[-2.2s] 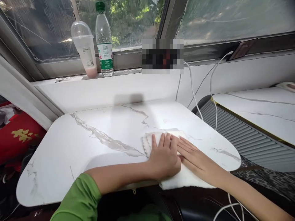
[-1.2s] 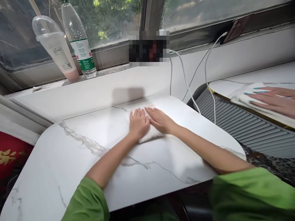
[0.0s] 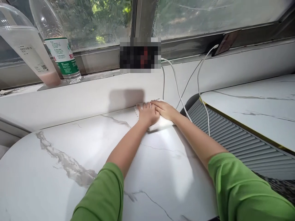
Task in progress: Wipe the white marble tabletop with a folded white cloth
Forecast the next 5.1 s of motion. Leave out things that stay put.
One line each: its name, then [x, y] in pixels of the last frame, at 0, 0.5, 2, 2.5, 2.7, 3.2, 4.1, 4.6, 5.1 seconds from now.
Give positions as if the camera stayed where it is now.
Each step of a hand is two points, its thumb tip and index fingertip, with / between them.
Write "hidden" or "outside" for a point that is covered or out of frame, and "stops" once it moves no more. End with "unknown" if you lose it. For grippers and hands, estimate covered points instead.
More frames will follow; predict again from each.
folded white cloth: [156, 116] [166, 134] [128, 124] [134, 169] [142, 203] [113, 150] [107, 169] outside [78, 136]
left hand: [157, 110]/[154, 104] [169, 131]/[162, 118] [129, 118]/[129, 112] [143, 163]/[138, 144] [143, 198]/[138, 168] [112, 143]/[111, 133] [106, 164]/[106, 148] [95, 211]/[98, 178] [74, 129]/[79, 125]
right hand: [155, 107]/[149, 103] [166, 126]/[158, 118] [129, 113]/[125, 111] [141, 154]/[134, 141] [145, 189]/[137, 163] [113, 145]/[111, 132] [108, 164]/[106, 147] [94, 215]/[85, 186] [76, 135]/[78, 126]

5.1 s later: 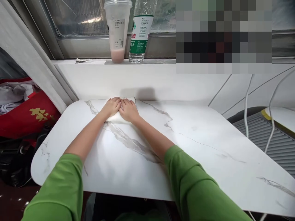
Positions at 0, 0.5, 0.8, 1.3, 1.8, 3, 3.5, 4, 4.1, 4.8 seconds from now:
folded white cloth: [120, 110] [121, 119] [110, 161] [89, 164] [90, 123] [62, 161] [77, 124] [83, 113] [82, 116] [65, 163]
left hand: [120, 103]/[123, 101] [118, 112]/[121, 108] [110, 150]/[114, 138] [85, 150]/[92, 137] [87, 113]/[92, 108] [57, 149]/[66, 139] [74, 115]/[80, 111] [81, 106]/[86, 102] [80, 108]/[85, 104] [64, 157]/[70, 140]
right hand: [121, 108]/[121, 102] [121, 118]/[122, 109] [110, 159]/[112, 140] [85, 161]/[91, 139] [88, 118]/[92, 109] [56, 157]/[65, 138] [76, 119]/[80, 110] [82, 108]/[86, 102] [80, 111]/[84, 104] [65, 159]/[69, 141]

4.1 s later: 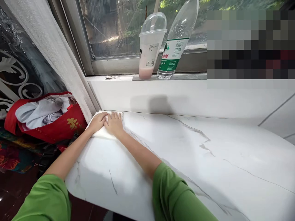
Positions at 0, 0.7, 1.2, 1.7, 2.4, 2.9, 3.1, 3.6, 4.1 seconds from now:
folded white cloth: [106, 125] [94, 173] [122, 124] [124, 137] [150, 175] [161, 124] [161, 124] [171, 168] [212, 210]
left hand: [105, 118]/[109, 114] [95, 167]/[99, 150] [121, 119]/[123, 112] [122, 134]/[125, 123] [151, 169]/[153, 150] [159, 120]/[161, 112] [160, 119]/[159, 111] [174, 163]/[166, 145] [214, 200]/[203, 171]
right hand: [106, 121]/[109, 114] [96, 170]/[98, 151] [122, 121]/[121, 114] [124, 134]/[122, 124] [154, 171]/[145, 153] [162, 121]/[155, 115] [162, 121]/[157, 114] [178, 165]/[167, 147] [212, 196]/[198, 168]

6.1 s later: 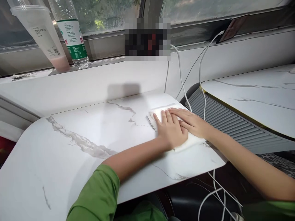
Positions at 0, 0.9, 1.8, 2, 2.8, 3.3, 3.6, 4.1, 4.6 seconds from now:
folded white cloth: [177, 128] [158, 110] [140, 126] [131, 112] [134, 130] [130, 182] [118, 169] [97, 121] [94, 121]
left hand: [182, 125]/[172, 113] [162, 109]/[157, 100] [143, 122]/[142, 113] [130, 109]/[130, 102] [135, 128]/[134, 117] [135, 181]/[132, 156] [116, 163]/[116, 145] [94, 114]/[97, 108] [94, 117]/[95, 112]
right hand: [177, 121]/[166, 112] [159, 106]/[153, 99] [143, 119]/[136, 113] [132, 106]/[126, 103] [136, 125]/[131, 117] [135, 172]/[125, 155] [119, 157]/[110, 146] [97, 112]/[93, 109] [96, 115]/[92, 113]

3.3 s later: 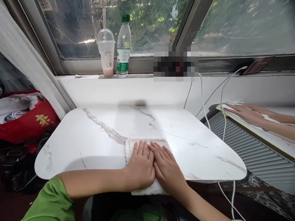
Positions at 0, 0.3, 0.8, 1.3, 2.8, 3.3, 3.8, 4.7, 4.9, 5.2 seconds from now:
folded white cloth: [150, 166] [139, 155] [122, 117] [121, 116] [102, 114] [97, 123] [63, 163] [82, 116] [81, 117] [77, 130]
left hand: [155, 165]/[153, 147] [139, 149]/[139, 137] [122, 111]/[124, 107] [122, 113]/[122, 109] [101, 107]/[103, 105] [96, 117]/[99, 114] [64, 151]/[68, 143] [83, 109]/[86, 107] [82, 111]/[85, 109] [76, 124]/[80, 120]
right hand: [155, 159]/[147, 145] [142, 145]/[134, 136] [125, 110]/[121, 107] [124, 111]/[120, 110] [102, 111]/[104, 106] [97, 120]/[99, 113] [59, 164]/[65, 145] [83, 111]/[84, 109] [82, 114]/[83, 110] [76, 127]/[78, 121]

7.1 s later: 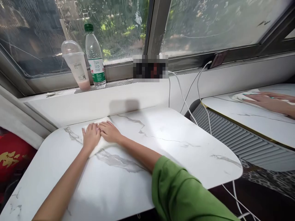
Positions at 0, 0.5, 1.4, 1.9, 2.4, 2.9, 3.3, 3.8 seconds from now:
folded white cloth: [100, 135] [137, 181] [131, 123] [152, 141] [198, 148] [164, 118] [159, 119] [154, 170]
left hand: [98, 128]/[98, 124] [139, 168]/[135, 150] [130, 118]/[129, 111] [154, 136]/[149, 127] [203, 143]/[188, 129] [166, 113]/[163, 108] [162, 114]/[158, 110] [157, 162]/[153, 146]
right hand: [101, 131]/[97, 128] [142, 171]/[130, 157] [132, 119]/[127, 112] [154, 138]/[146, 127] [198, 138]/[184, 128] [166, 111]/[161, 107] [163, 113]/[157, 110] [156, 161]/[151, 143]

